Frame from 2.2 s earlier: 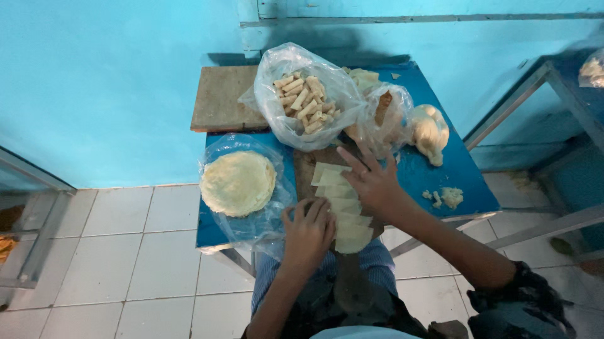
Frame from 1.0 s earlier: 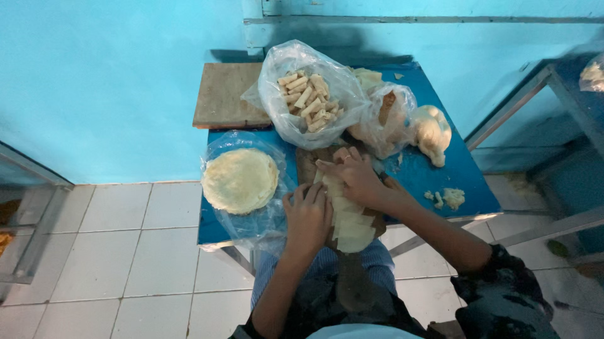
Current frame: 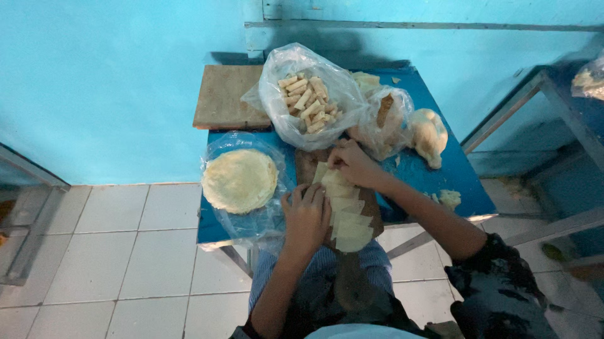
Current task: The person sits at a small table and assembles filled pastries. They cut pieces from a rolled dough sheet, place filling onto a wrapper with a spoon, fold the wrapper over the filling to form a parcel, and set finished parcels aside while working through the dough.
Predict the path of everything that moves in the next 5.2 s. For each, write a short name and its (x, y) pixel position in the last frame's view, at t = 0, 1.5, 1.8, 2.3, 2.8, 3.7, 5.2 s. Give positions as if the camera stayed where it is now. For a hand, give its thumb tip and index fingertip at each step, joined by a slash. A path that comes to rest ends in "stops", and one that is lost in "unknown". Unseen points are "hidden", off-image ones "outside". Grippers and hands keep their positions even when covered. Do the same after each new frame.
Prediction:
white plastic spoon: hidden hidden hidden hidden hidden (396, 120) (397, 140)
pale pastry wrapper piece: (353, 238) (353, 238) (353, 238) (353, 238) (351, 237) (341, 237) (340, 242)
left hand: (326, 200)/(322, 190) (323, 201)/(319, 191) (319, 201)/(314, 195) (336, 242)/(321, 230) (337, 245)/(323, 236) (316, 239)/(312, 231) (316, 243)/(310, 235)
right hand: (336, 167)/(331, 164) (357, 169)/(339, 148) (392, 136)/(385, 127) (372, 124)/(379, 108) (377, 109)/(389, 100) (422, 115)/(447, 109) (419, 155)/(439, 152)

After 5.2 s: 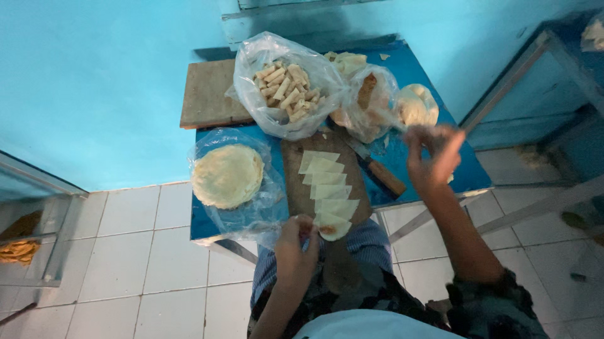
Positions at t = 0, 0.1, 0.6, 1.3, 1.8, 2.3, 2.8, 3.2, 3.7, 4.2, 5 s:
white plastic spoon: (389, 120) (387, 105) hidden hidden hidden hidden hidden hidden hidden hidden hidden
pale pastry wrapper piece: (333, 228) (334, 228) (335, 227) (334, 226) (329, 223) (330, 227) (328, 224) (327, 220) (326, 220) (323, 214) (325, 195)
left hand: (315, 230)/(309, 223) (317, 230)/(311, 222) (321, 234)/(319, 225) (324, 235)/(323, 227) (325, 234)/(325, 223) (328, 245)/(326, 228) (325, 236)/(326, 226) (323, 230)/(324, 225) (325, 231)/(323, 227) (319, 223)/(319, 220) (315, 211)/(307, 191)
right hand: (413, 133)/(432, 128) (403, 109)/(419, 91) (347, 233)/(351, 201) (344, 231)/(352, 204) (335, 238)/(342, 218) (341, 239)/(341, 218) (339, 231)/(340, 210) (335, 230)/(332, 207) (335, 224)/(329, 193) (330, 225)/(328, 209) (333, 202)/(338, 176)

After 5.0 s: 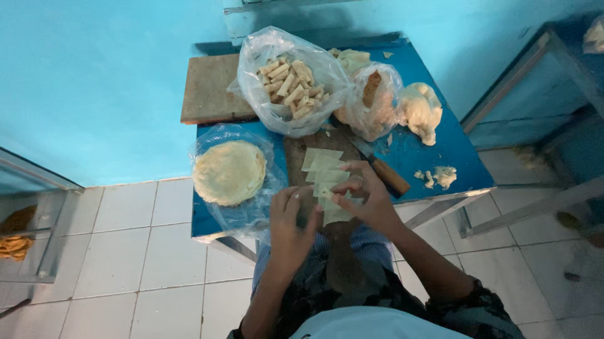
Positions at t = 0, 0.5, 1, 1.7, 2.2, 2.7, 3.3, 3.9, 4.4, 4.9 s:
white plastic spoon: hidden hidden hidden hidden (377, 97) (374, 146) (351, 201) (348, 203) (358, 193) (380, 93)
pale pastry wrapper piece: (327, 193) (332, 206) hidden hidden hidden hidden hidden hidden hidden hidden
pale pastry wrapper piece: (335, 216) (335, 216) (335, 216) (343, 212) (340, 215) (343, 213) stops
left hand: (316, 209)/(309, 189) (322, 209)/(309, 188) (330, 220)/(312, 206) (331, 214)/(326, 204) (327, 221)/(320, 202) (321, 220)/(314, 202) (318, 223)/(320, 216) (320, 222)/(318, 211) stops
right hand: (334, 201)/(340, 174) (337, 211)/(332, 174) (370, 103)/(376, 77) (366, 96)/(377, 76) (394, 89)/(415, 75) (410, 140)/(429, 126) (380, 194)/(396, 185) (384, 201)/(401, 197) (391, 185)/(409, 173) (405, 112)/(418, 87)

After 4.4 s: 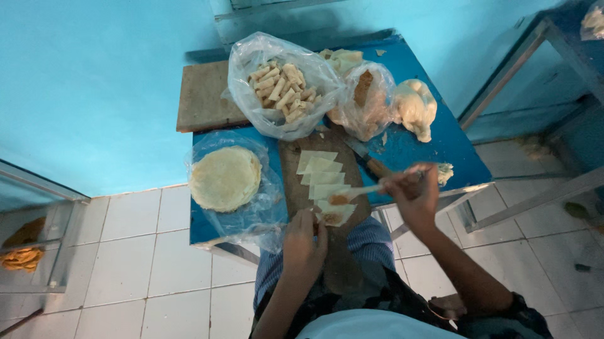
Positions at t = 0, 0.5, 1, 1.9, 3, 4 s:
white plastic spoon: (357, 192) (375, 91) hidden hidden hidden hidden
pale pastry wrapper piece: (335, 214) (335, 213) (334, 213) (331, 214) (326, 208) (322, 201)
left hand: (320, 223)/(317, 215) (323, 225)/(318, 217) (325, 220)/(326, 213) (329, 228)/(327, 217) (323, 217)/(326, 212) (322, 209)/(321, 204)
right hand: (390, 183)/(407, 171) (401, 109)/(413, 83) (351, 212)/(355, 185) (352, 227)/(342, 208) (342, 217)/(336, 189) (337, 206)/(328, 191)

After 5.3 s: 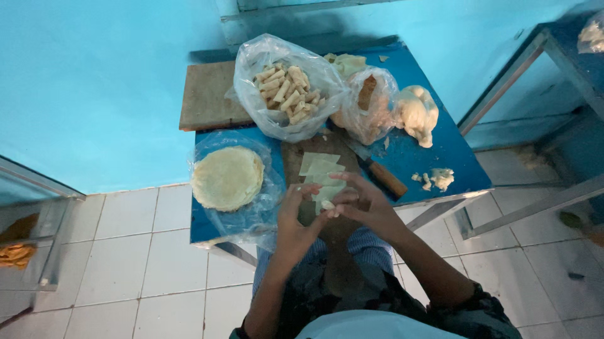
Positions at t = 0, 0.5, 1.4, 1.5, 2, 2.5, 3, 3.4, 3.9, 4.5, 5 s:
white plastic spoon: hidden hidden hidden hidden hidden (375, 99) (366, 162) (335, 198) (334, 208) hidden hidden
pale pastry wrapper piece: (327, 205) (309, 125) hidden hidden hidden hidden hidden hidden hidden hidden hidden
left hand: (332, 211)/(319, 188) (313, 207)/(302, 188) (324, 207)/(315, 193) (323, 207)/(314, 191) (321, 210)/(309, 190) (317, 208)/(306, 194) (307, 208)/(293, 189) (309, 206)/(296, 187) (306, 206)/(299, 191) (318, 209)/(311, 195) (321, 210)/(315, 194)
right hand: (338, 210)/(333, 176) (341, 140)/(338, 101) (362, 112)/(371, 89) (364, 107)/(374, 86) (365, 96)/(373, 78) (397, 92)/(421, 77) (396, 151)/(418, 133) (363, 207)/(376, 200) (364, 242)/(369, 235) (392, 136)/(398, 108) (344, 204)/(352, 177)

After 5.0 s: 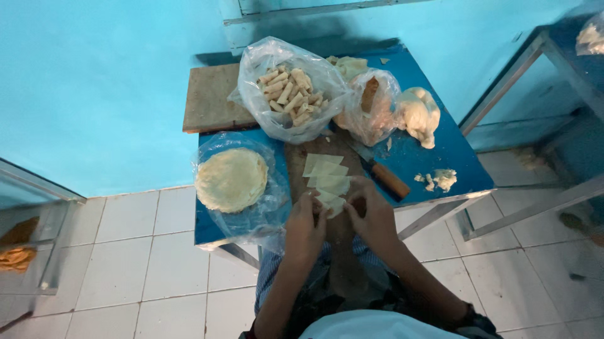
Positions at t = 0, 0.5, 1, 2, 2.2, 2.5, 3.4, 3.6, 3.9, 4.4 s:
pale pastry wrapper piece: (331, 203) (327, 201) (325, 203) (320, 200) (319, 200) (318, 193) (311, 183) (315, 187) (322, 196) hidden
left hand: (323, 211)/(317, 196) (323, 212)/(323, 196) (325, 220)/(323, 210) (320, 211)/(318, 206) (317, 212)/(318, 206) (313, 206)/(314, 200) (307, 195)/(300, 176) (317, 196)/(302, 177) (317, 197)/(301, 175) (326, 204)/(311, 189)
right hand: (346, 205)/(354, 178) (333, 217)/(337, 196) (335, 214)/(333, 201) (331, 211)/(327, 198) (327, 209)/(324, 194) (327, 198)/(318, 178) (317, 188)/(317, 165) (324, 190)/(328, 159) (327, 195)/(320, 156) (369, 108)/(379, 86)

